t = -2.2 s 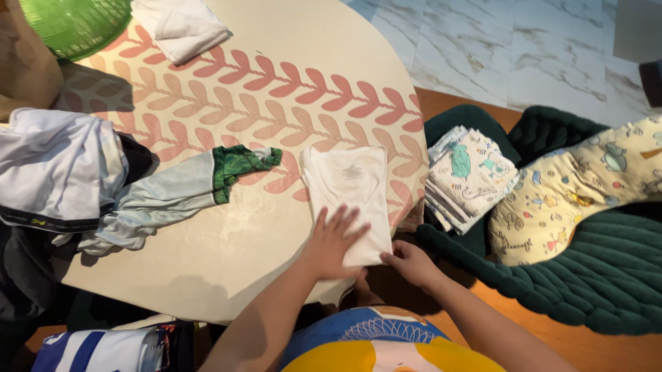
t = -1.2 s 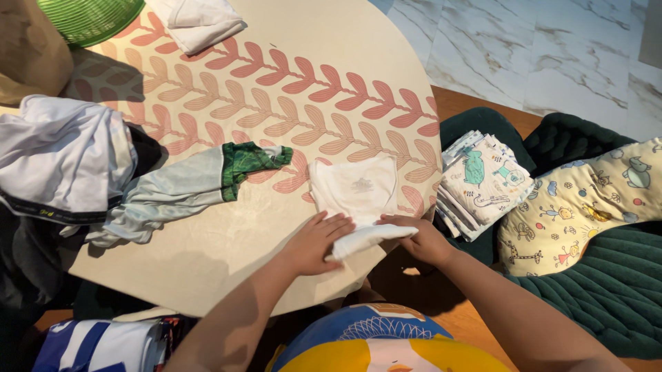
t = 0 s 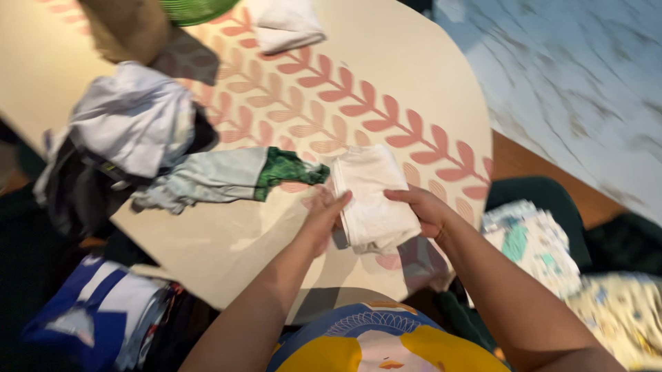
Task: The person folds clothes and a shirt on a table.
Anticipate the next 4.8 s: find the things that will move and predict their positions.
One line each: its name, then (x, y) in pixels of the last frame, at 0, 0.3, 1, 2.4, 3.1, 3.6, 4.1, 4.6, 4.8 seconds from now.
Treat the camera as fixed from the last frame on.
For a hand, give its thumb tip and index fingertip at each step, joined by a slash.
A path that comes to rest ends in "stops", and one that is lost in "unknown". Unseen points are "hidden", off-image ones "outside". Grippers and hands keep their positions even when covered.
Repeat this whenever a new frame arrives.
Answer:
white T-shirt: (373, 198) (341, 182) (269, 95) (331, 70) (345, 101) (385, 71) (426, 49) (402, 62) (402, 62)
folded white garment: (287, 24) (287, 24) outside hidden hidden hidden hidden hidden hidden
pale garment with green trim: (225, 176) (225, 176) (225, 176) (225, 176) (225, 176) (225, 176) (225, 176) (233, 166) (212, 167)
left hand: (346, 196)/(329, 187) (326, 189)/(325, 176) (249, 87)/(255, 87) (311, 61)/(318, 62) (334, 103)/(310, 95) (376, 99)/(358, 77) (378, 143)/(375, 125) (274, 209)/(266, 190) (227, 206)/(229, 201)
right hand: (386, 193)/(371, 192) (357, 173)/(342, 164) (297, 62)/(303, 17) (355, 101)/(361, 100) (385, 105)/(391, 76) (380, 102)/(381, 82) (421, 79)/(422, 56) (277, 191)/(264, 170) (241, 178)/(240, 162)

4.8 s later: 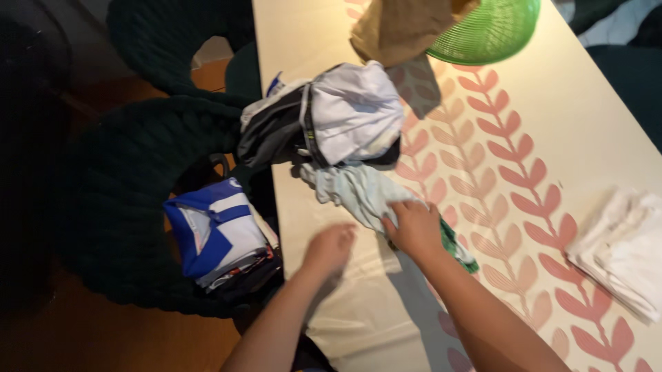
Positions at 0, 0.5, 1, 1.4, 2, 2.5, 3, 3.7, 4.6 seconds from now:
white polo shirt with blue trim: (354, 112) (366, 104) (554, 221) (502, 217) (489, 240) (476, 294) (445, 316) outside outside
pale garment with green trim: (372, 198) (394, 206) (394, 206) (367, 170) (364, 136) (344, 232) stops
bundle of grey and black clothes: (271, 126) (271, 126) (370, 131) (385, 102) (373, 79) (372, 182) stops
left hand: (352, 233)/(354, 227) (335, 168)/(327, 136) (350, 161)/(337, 137) (399, 246)/(418, 220) (364, 143)/(361, 119) (420, 309)/(423, 312) (406, 291)/(408, 285) outside (397, 333)/(398, 325)
right hand: (382, 221)/(390, 205) (384, 145)/(375, 143) outside (614, 264)/(588, 247) (511, 293)/(500, 288) (432, 349)/(418, 333) outside (455, 355)/(473, 337) outside

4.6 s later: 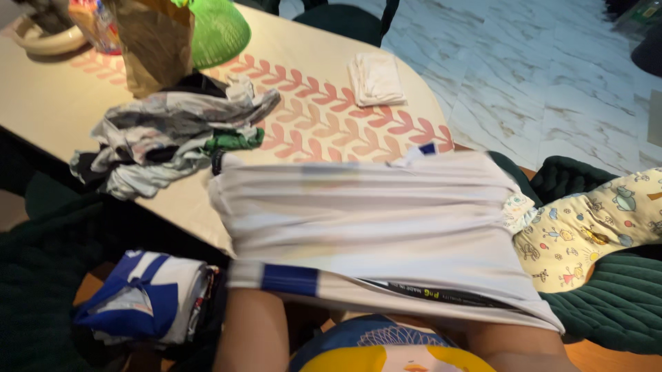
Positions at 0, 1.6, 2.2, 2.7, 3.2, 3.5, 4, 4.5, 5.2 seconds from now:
white polo shirt with blue trim: (372, 227) (331, 198) (336, 177) (345, 174) (384, 180) (449, 231) outside outside outside
left hand: (339, 256)/(338, 254) (184, 165)/(196, 153) (302, 307)/(279, 288) (311, 261)/(304, 243) (332, 217)/(337, 219) (414, 257)/(410, 261) (450, 259)/(456, 258) (557, 256)/(546, 246) (505, 251)/(502, 262)
right hand: (488, 199)/(486, 187) (481, 86)/(468, 92) (431, 266)/(429, 273) (412, 252)/(416, 233) (515, 251)/(514, 244) (644, 340)/(634, 332) outside outside outside

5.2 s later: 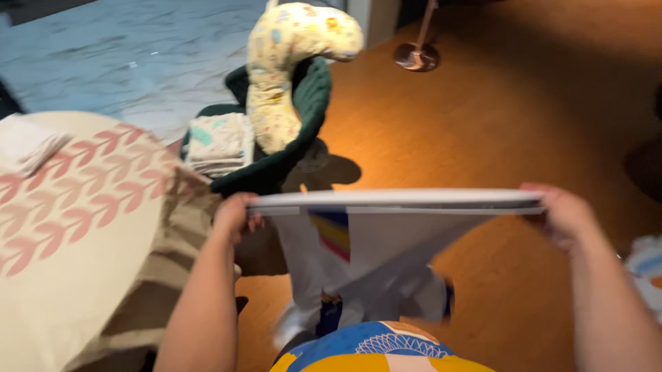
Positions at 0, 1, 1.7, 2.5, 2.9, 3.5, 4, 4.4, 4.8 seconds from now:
white polo shirt with blue trim: (367, 248) (109, 20) (82, 218) (100, 235) (113, 241) (120, 242) (113, 241) (111, 232) (89, 235)
left hand: (251, 202)/(258, 210) outside (117, 295)/(98, 292) outside outside outside outside outside outside
right hand: (524, 197)/(516, 198) outside (115, 320)/(99, 326) (245, 172)/(237, 160) (213, 125)/(211, 127) (222, 154)/(219, 146) (214, 128)/(215, 130) (197, 109)/(196, 102) (208, 109)/(206, 101)

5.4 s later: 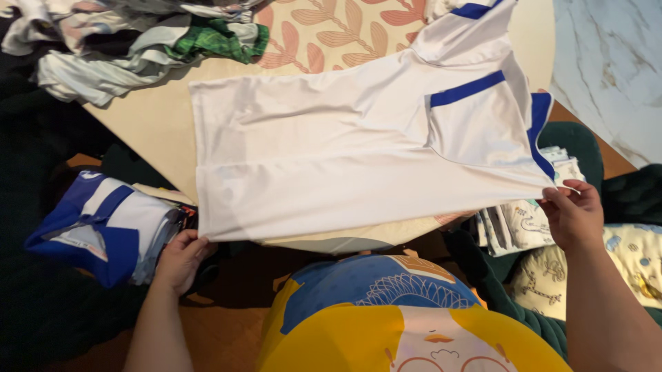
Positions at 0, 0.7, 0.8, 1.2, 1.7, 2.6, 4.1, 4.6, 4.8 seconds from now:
white polo shirt with blue trim: (367, 150) (361, 143) (361, 146) (347, 142) (349, 144) (358, 150) (373, 147) (368, 178) (362, 183)
left hand: (204, 238)/(205, 237) (219, 176)/(194, 179) (216, 176)/(201, 179) (196, 156)/(170, 146) (294, 158)/(276, 135) (397, 223)/(411, 197) (208, 137)/(202, 129) (221, 216)/(221, 210) (220, 211)/(210, 197)
right hand: (550, 187)/(568, 179) (468, 173)/(489, 148) (432, 174)/(448, 143) (399, 174)/(415, 140) (476, 142)/(494, 121) (494, 219)/(495, 195) (593, 65)/(615, 61) (560, 208)/(561, 199) (534, 190)/(541, 182)

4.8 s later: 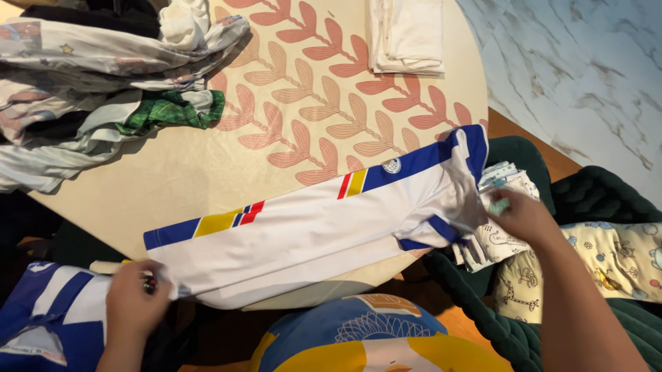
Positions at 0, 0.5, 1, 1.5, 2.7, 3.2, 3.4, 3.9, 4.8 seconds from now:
white polo shirt with blue trim: (316, 227) (314, 224) (320, 217) (310, 207) (297, 194) (299, 206) (299, 206) (291, 208) (291, 202)
left hand: (170, 281)/(158, 268) (163, 235)/(151, 241) (138, 228)/(127, 229) (125, 210)/(107, 191) (235, 241)/(229, 226) (386, 221)/(385, 216) (379, 205)/(377, 201) (353, 173)/(350, 177) (427, 189)/(435, 167)
right hand: (480, 208)/(486, 198) (457, 124)/(464, 126) (473, 111)/(481, 118) (455, 113)/(463, 118) (380, 226)/(381, 212) (407, 246)/(411, 226) (447, 225)/(445, 213) (435, 165)/(437, 152) (449, 195)/(449, 189)

